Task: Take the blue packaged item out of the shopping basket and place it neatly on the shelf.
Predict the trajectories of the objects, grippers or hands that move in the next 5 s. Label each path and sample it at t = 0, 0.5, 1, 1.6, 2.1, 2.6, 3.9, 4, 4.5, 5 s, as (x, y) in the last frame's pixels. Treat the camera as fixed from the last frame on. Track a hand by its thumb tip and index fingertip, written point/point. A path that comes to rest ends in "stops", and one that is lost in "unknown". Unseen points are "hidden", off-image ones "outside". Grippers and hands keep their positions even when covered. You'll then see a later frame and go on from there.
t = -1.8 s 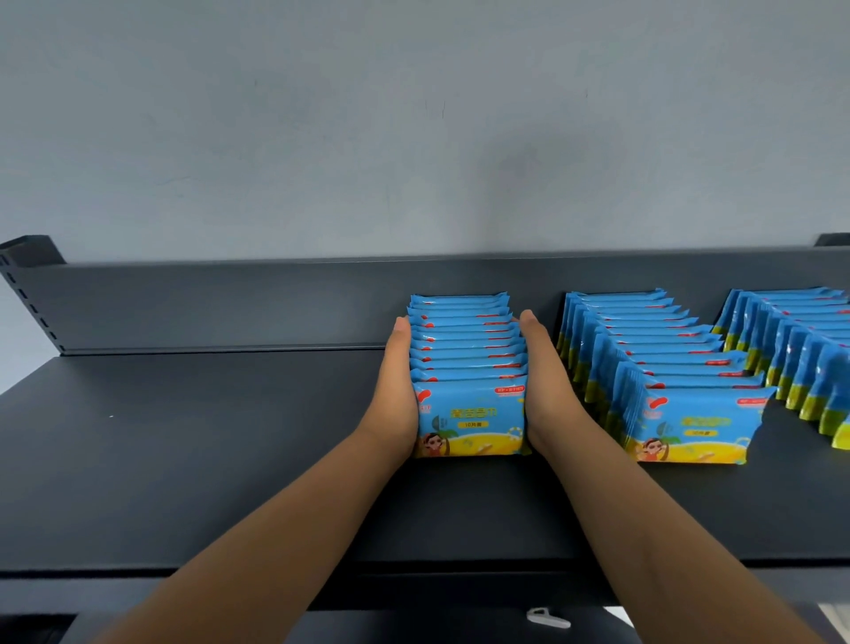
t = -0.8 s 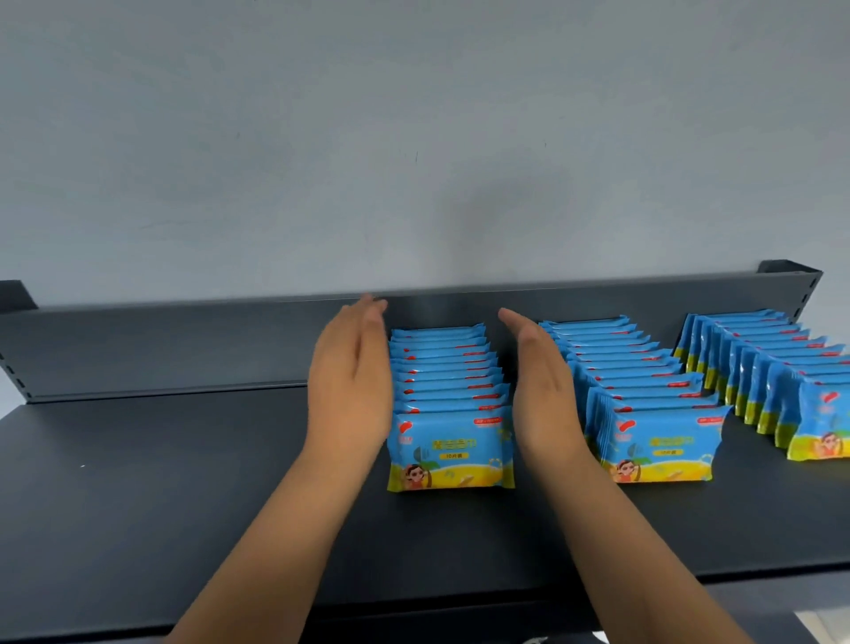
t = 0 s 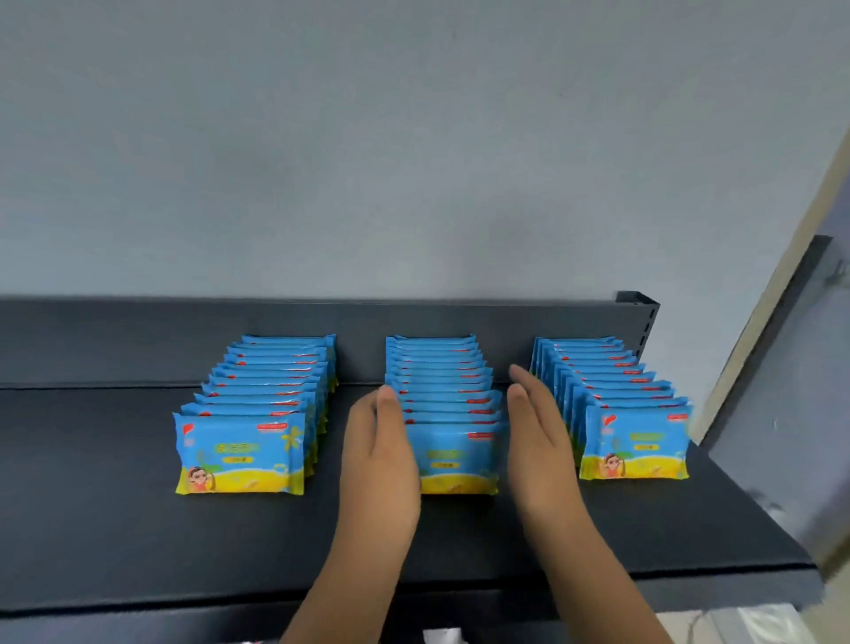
left hand: (381, 386)/(408, 390) (396, 372)/(420, 374) (358, 392)/(389, 377) (381, 390)/(417, 380) (378, 386)/(417, 384) (375, 389)/(407, 378) (398, 404)/(380, 373) (395, 403)/(378, 369) (581, 403)/(556, 362) (595, 363)/(603, 367)
right hand: (515, 387)/(508, 365) (510, 377)/(466, 381) (516, 376)/(477, 372) (545, 376)/(502, 366) (522, 376)/(473, 374) (517, 376)/(471, 374) (503, 399)/(509, 370) (500, 405)/(508, 369) (632, 373)/(616, 341) (691, 376)/(654, 385)

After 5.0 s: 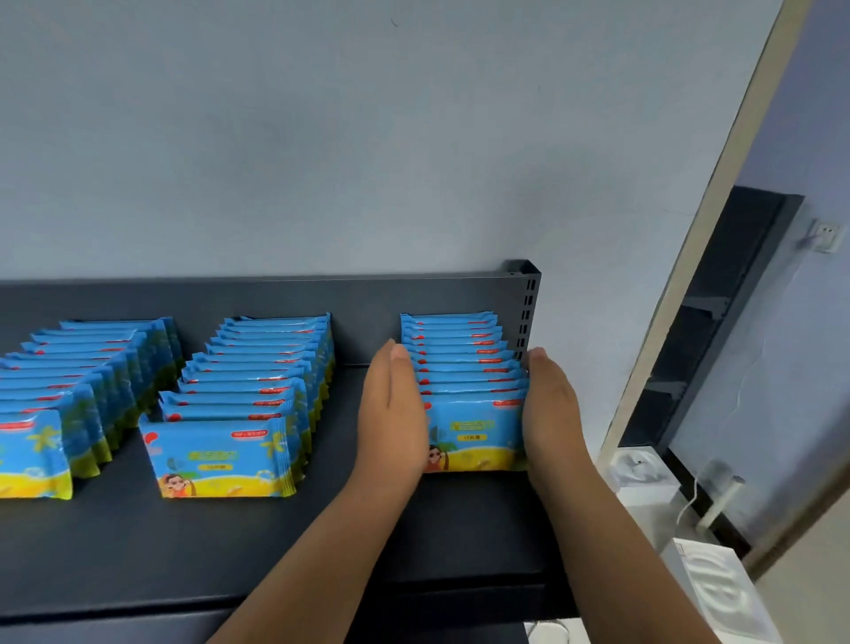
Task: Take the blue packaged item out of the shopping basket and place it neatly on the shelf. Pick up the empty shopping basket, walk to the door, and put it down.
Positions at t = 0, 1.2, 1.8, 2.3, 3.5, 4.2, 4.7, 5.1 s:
left hand: (401, 346)/(429, 349) (389, 342)/(436, 349) (391, 341)/(431, 347) (418, 338)/(395, 305) unknown
right hand: (537, 356)/(503, 367) (519, 343)/(476, 360) (520, 339)/(475, 353) (512, 345)/(511, 321) unknown

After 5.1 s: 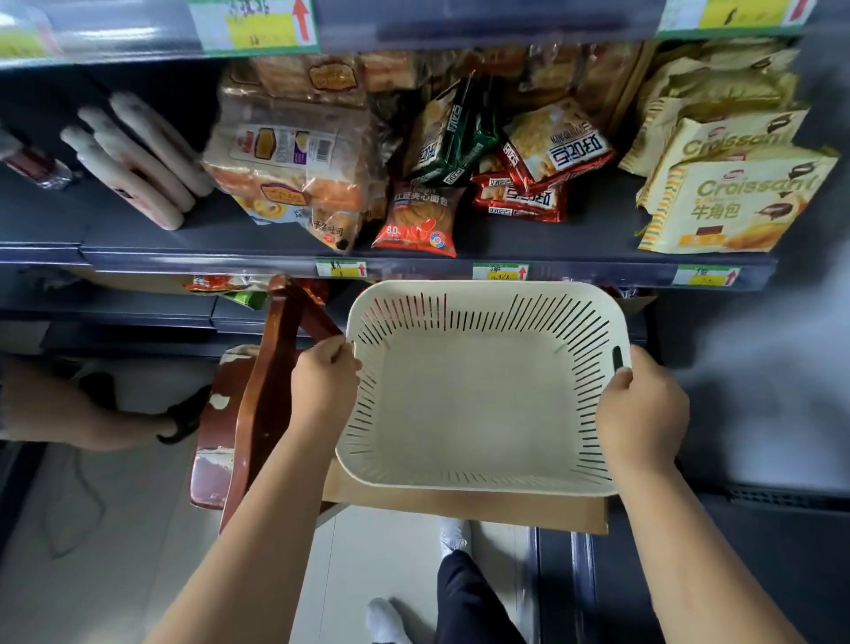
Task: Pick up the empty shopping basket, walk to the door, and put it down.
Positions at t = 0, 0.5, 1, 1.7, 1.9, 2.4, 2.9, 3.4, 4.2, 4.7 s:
white plastic shopping basket: (481, 389) (399, 331) outside hidden hidden hidden hidden hidden hidden outside
left hand: (341, 353)/(360, 364) (85, 310)/(139, 318) unknown
right hand: (633, 378)/(622, 381) (661, 273)/(720, 250) unknown

